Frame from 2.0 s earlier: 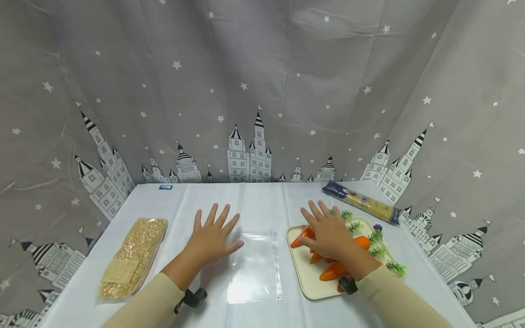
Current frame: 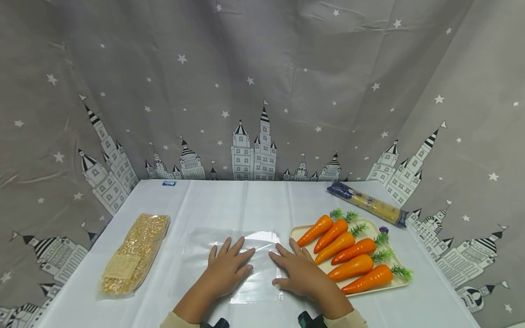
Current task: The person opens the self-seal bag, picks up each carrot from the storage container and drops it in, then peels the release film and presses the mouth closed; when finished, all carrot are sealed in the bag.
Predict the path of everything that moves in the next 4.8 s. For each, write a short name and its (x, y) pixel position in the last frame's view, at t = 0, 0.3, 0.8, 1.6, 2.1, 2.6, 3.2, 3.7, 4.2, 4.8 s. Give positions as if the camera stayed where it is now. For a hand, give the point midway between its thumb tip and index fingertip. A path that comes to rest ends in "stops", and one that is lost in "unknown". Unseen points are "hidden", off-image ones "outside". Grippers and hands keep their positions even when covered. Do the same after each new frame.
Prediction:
left hand: (245, 257) (243, 257) (240, 255) (238, 248) stops
right hand: (259, 267) (260, 267) (260, 267) (263, 262) (283, 254) (322, 252) (357, 259) (371, 270) (368, 272) (369, 275)

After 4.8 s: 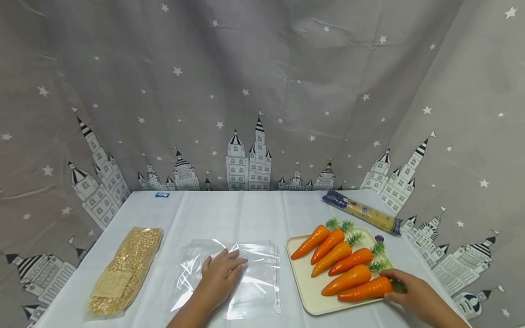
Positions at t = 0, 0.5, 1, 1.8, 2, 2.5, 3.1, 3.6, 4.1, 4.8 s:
orange toy carrot with green top: (368, 290) (367, 287) (354, 278) (325, 270) (319, 269) (300, 267) (281, 272) (266, 277) (259, 279) (250, 283)
right hand: (367, 284) (369, 282) (357, 275) (328, 266) (322, 265) (303, 264) (282, 268) (268, 272) (260, 275) (252, 281)

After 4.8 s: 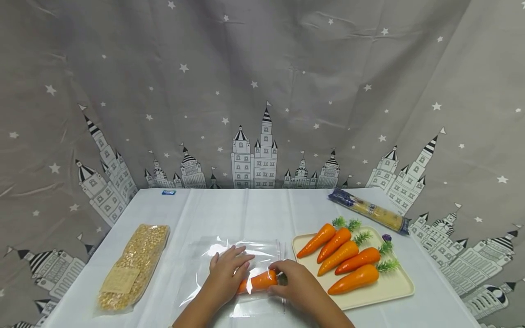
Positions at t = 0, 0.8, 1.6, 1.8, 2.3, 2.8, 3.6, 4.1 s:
orange toy carrot with green top: (257, 282) (250, 290) (245, 290) stops
right hand: (258, 279) (254, 289) (249, 291) (250, 292) (256, 287) (289, 274) (339, 270) (357, 270)

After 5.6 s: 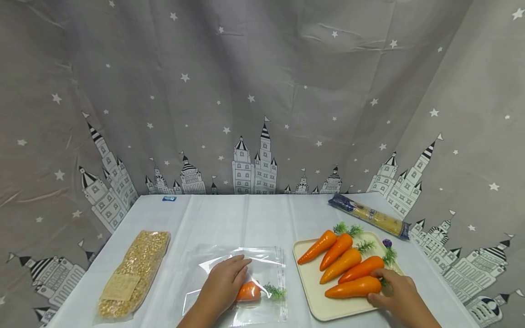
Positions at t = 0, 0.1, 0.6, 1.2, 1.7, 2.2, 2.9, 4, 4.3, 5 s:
orange toy carrot with green top: (356, 288) (356, 288) (354, 286) (355, 284) (352, 278) (344, 270) (321, 264) (285, 268) (278, 269) (265, 275)
right hand: (356, 284) (356, 284) (355, 284) (356, 282) (354, 276) (346, 269) (324, 263) (288, 266) (280, 267) (264, 271)

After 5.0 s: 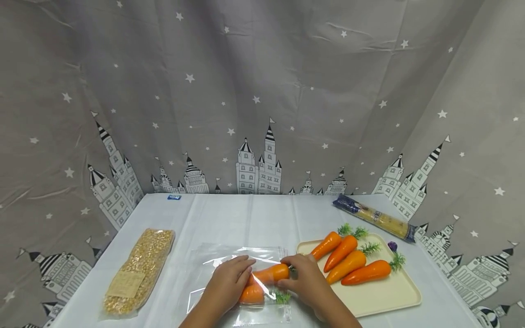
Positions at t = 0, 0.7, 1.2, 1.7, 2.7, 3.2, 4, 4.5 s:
clear self-seal plastic bag: (237, 283) (237, 284) (237, 283) (237, 284) (239, 284) (240, 283) (242, 282) (248, 285)
orange toy carrot with green top: (269, 275) (260, 277) (259, 277) (260, 276) (253, 278) (253, 278) (253, 274) (256, 278)
left hand: (244, 265) (244, 265) (244, 266) (245, 267) (248, 248) (248, 256) (245, 252) (237, 257)
right hand: (268, 272) (265, 275) (265, 274) (275, 270) (282, 320) (274, 308) (276, 297) (285, 276)

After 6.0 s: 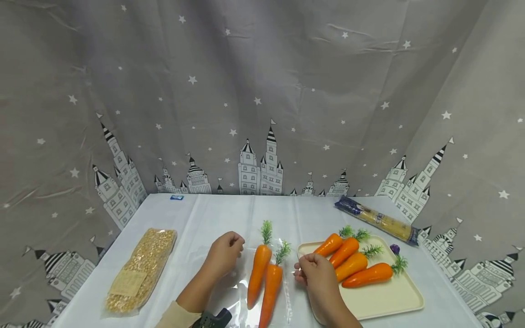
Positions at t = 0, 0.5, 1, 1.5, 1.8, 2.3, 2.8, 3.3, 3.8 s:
clear self-seal plastic bag: (258, 279) (264, 264) (269, 254) stops
orange toy carrot with green top: (271, 292) (281, 275) (287, 262) (285, 262) (283, 264) (273, 263) (272, 262) hidden hidden
orange toy carrot with green top: (258, 271) (262, 268) (268, 259) (265, 260) (264, 261) (255, 264) stops
left hand: (233, 242) (232, 230) (228, 225) (223, 226) (224, 226) (230, 217) (234, 215) (237, 215) (241, 218)
right hand: (290, 258) (299, 238) (305, 225) (305, 222) (304, 221) (304, 219) (283, 217) (237, 221) (239, 217)

